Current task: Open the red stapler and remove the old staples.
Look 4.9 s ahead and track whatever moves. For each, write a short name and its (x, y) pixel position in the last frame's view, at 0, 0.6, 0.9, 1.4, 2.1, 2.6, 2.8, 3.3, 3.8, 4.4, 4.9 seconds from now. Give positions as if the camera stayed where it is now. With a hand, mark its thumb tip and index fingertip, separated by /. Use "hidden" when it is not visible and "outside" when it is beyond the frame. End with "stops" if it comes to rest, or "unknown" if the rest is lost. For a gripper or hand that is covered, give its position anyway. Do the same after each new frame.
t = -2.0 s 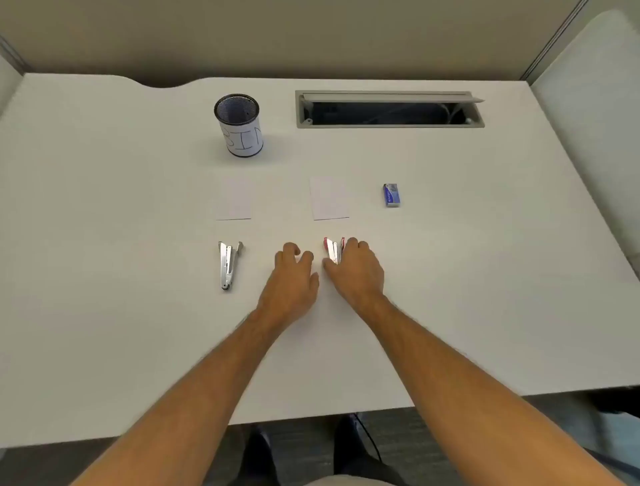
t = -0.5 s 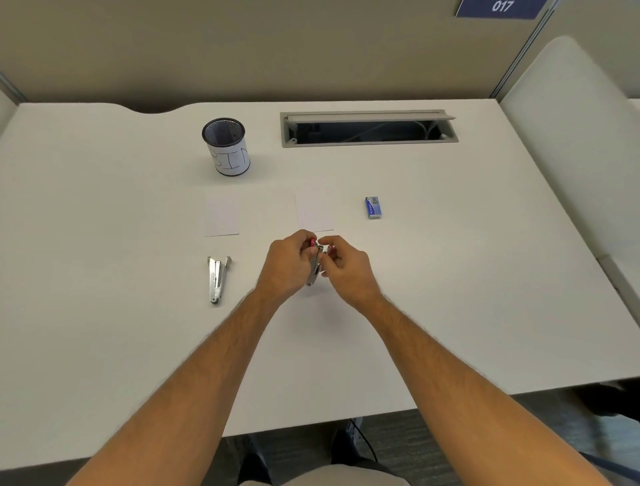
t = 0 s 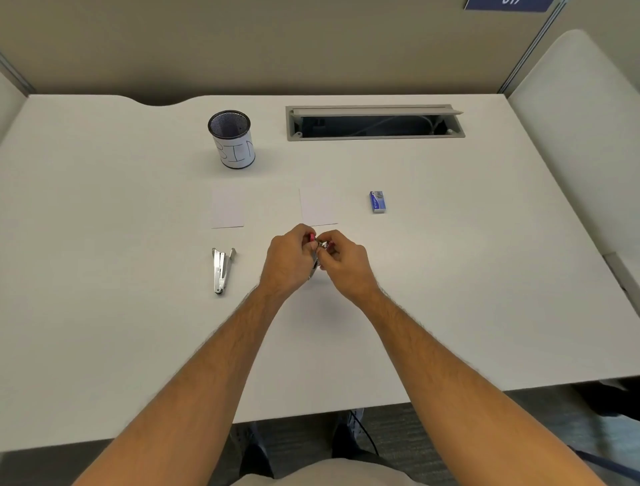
red and silver stapler: (316, 255) (317, 267) (317, 273) (322, 283) (324, 282) (323, 262) (321, 265) (321, 274) (321, 275) (320, 267) (316, 245)
left hand: (310, 240)/(314, 235) (302, 244)/(293, 246) (298, 292)/(294, 284) (327, 275)/(325, 250) (337, 269)/(336, 257) (321, 264)/(317, 263) (322, 263)/(330, 243) (330, 272)/(318, 266) (324, 277)/(316, 263) (320, 274)/(321, 271) (302, 256)/(303, 250)
right hand: (318, 245)/(316, 246) (345, 252)/(339, 246) (349, 251)/(343, 242) (339, 255)/(331, 246) (339, 249)/(330, 238) (336, 247)/(327, 238) (335, 248)/(326, 238) (340, 248)/(329, 240) (337, 240)/(325, 230) (335, 238)/(339, 235) (330, 244)/(316, 244)

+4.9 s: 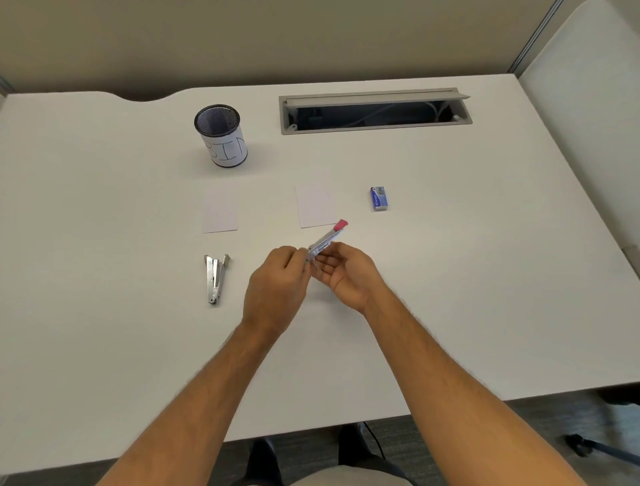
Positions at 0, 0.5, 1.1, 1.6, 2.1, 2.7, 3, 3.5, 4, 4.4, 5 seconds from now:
red and silver stapler: (313, 251) (305, 258) (307, 260) (310, 260) (311, 262) (321, 272) (322, 282) stops
small piece of old staples: hidden hidden hidden (339, 237) (341, 235) hidden hidden hidden hidden hidden (270, 186)
left hand: (298, 264)/(299, 257) (303, 263)/(306, 267) (303, 267)/(310, 265) (305, 267)/(312, 267) (309, 270)/(313, 269) (320, 274)/(322, 275) (320, 276)/(323, 266) (314, 278)/(319, 276) (308, 270)/(311, 254) (308, 222)/(315, 233) (264, 189)/(278, 193)
right hand: (328, 248)/(313, 248) (322, 251)/(322, 244) (318, 255)/(313, 258) (322, 252)/(316, 248) (345, 236)/(342, 234) (321, 248)/(327, 268) (319, 252)/(328, 269) (352, 257)/(340, 255) (340, 237)/(333, 224) (317, 230)/(305, 194) (275, 190)/(269, 185)

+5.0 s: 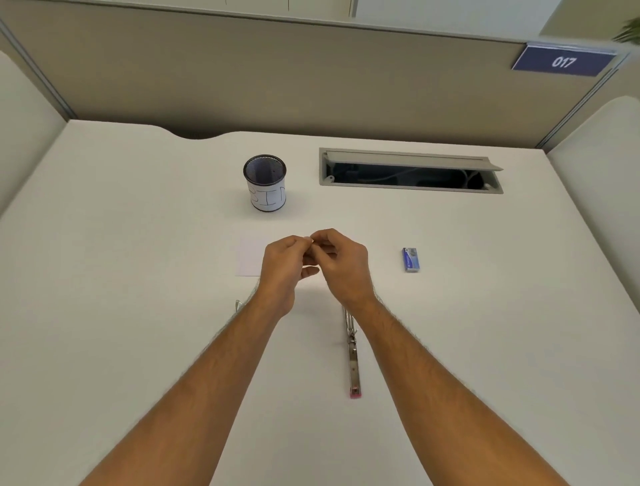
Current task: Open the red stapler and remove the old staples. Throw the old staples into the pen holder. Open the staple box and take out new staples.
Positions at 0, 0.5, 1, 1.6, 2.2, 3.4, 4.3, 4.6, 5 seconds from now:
small blue staple box: (411, 260) (411, 260) (411, 260) (410, 258) (410, 256) (423, 279) (415, 279) stops
small piece of old staples: (312, 243) (283, 177) hidden hidden hidden hidden hidden hidden hidden
left hand: (306, 244)/(319, 249) (256, 214)/(265, 214) (252, 212)/(260, 211) (298, 240)/(308, 240) (349, 268)/(357, 268) (420, 284)/(413, 273) (408, 276)/(403, 265) stops
right hand: (317, 247)/(311, 242) (286, 178)/(285, 175) (277, 168)/(278, 164) (385, 246)/(389, 238) (411, 264)/(418, 268) (424, 291)/(429, 284) (423, 298)/(426, 287) (432, 299)/(432, 298) (432, 299)/(426, 288)

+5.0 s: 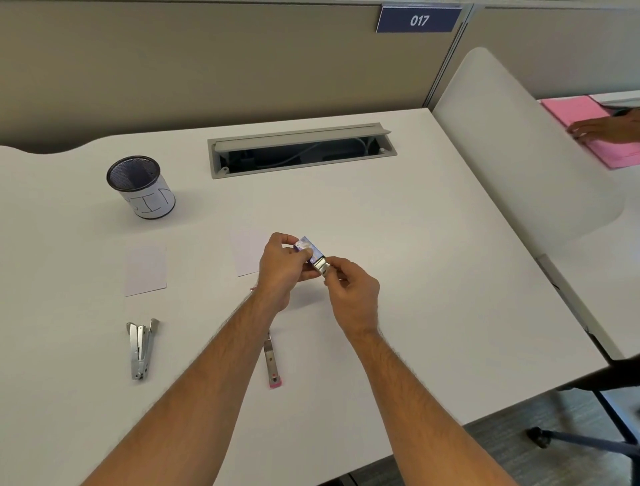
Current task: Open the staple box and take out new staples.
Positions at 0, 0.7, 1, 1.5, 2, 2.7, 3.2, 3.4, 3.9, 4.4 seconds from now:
strip of new staples: hidden hidden hidden (328, 258) (357, 276) hidden hidden hidden hidden hidden
left hand: (306, 256)/(300, 244) (306, 256)/(298, 247) (305, 258)/(297, 248) (302, 255)/(293, 246) (300, 253)/(292, 246) (302, 254)/(296, 243) (312, 258)/(308, 250) (314, 259)/(311, 250) (317, 255)/(314, 243) (277, 258)/(285, 256)
right hand: (333, 271)/(326, 262) (328, 267)/(325, 264) (325, 266)/(326, 262) (334, 253)/(336, 254) (353, 261)/(353, 265) (325, 268)/(322, 268) (325, 265)/(322, 269) (324, 266)/(327, 270) (318, 264)/(324, 256) (320, 256)/(327, 261)

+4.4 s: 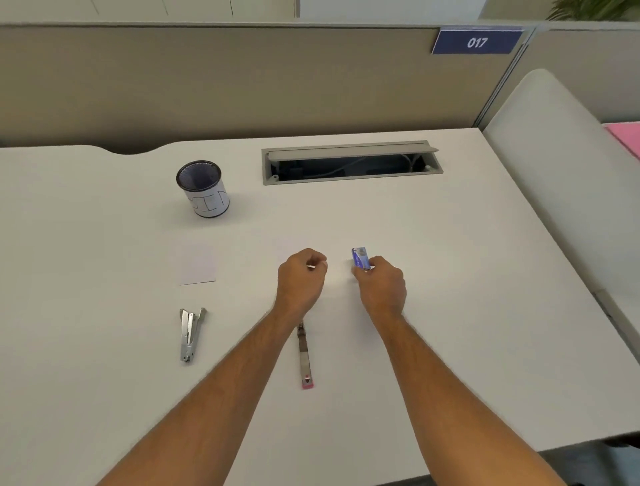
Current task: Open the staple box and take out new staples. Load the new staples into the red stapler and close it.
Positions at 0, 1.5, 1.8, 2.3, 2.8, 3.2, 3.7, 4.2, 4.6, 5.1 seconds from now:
strip of new staples: hidden hidden (290, 291) (305, 295) (301, 309) (301, 312) (297, 307) (298, 299) (299, 301) (297, 324)
left hand: (319, 264)/(326, 263) (299, 285)/(302, 283) (290, 285)/(291, 288) (286, 299)/(292, 298) (307, 338)/(287, 324) (313, 337)/(289, 329) (300, 332)/(289, 339) stops
right hand: (359, 266)/(365, 271) (305, 267)/(296, 269) (292, 294)/(287, 277) (298, 301)/(299, 291) (302, 318)/(297, 308) (304, 316)/(298, 309) (305, 315)/(297, 305) (302, 316)/(295, 300) (303, 298)/(303, 295) (300, 339)/(293, 324)

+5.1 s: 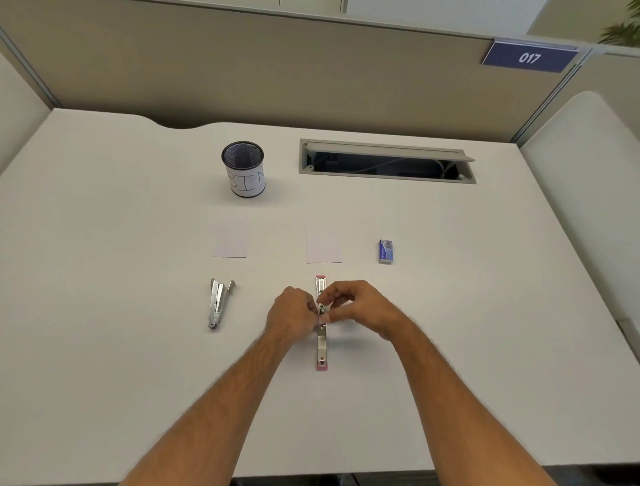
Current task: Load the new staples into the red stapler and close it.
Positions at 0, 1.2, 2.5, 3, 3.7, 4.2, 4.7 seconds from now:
red and silver stapler: (322, 322) (322, 322) (325, 315) (338, 302) (334, 288) (331, 298) (332, 288)
strip of new staples: (324, 307) (325, 292) hidden hidden hidden hidden hidden
left hand: (320, 319)/(314, 320) (316, 318)/(316, 320) (318, 318)/(314, 322) (325, 313)/(320, 301) (325, 273)/(328, 273) (322, 272)/(327, 264) (315, 296)/(324, 268)
right hand: (325, 321)/(320, 305) (327, 300)/(330, 295) (322, 288)/(330, 296) (340, 271)/(345, 276) (339, 280)/(331, 280) (323, 298)/(325, 292) (334, 293)/(331, 284)

